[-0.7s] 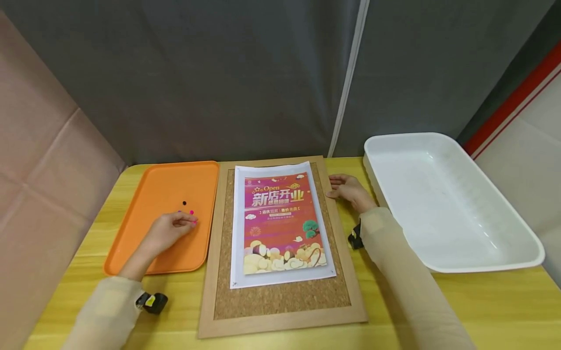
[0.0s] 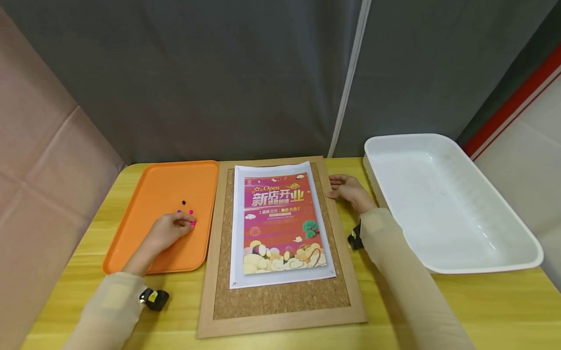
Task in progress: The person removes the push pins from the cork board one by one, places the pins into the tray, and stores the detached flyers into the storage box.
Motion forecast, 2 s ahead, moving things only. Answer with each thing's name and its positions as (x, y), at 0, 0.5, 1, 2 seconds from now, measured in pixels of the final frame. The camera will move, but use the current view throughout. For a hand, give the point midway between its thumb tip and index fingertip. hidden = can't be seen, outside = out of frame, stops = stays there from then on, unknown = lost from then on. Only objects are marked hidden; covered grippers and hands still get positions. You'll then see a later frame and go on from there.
left hand: (192, 226) (191, 221) (213, 218) (232, 225)
right hand: (329, 185) (328, 185) (329, 185) (321, 214)

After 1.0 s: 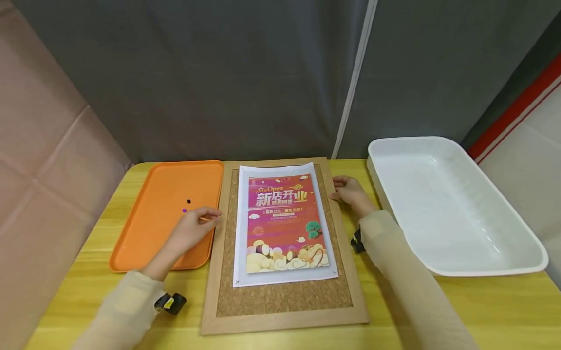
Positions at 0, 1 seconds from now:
left hand: (217, 217) (236, 224)
right hand: (332, 186) (324, 214)

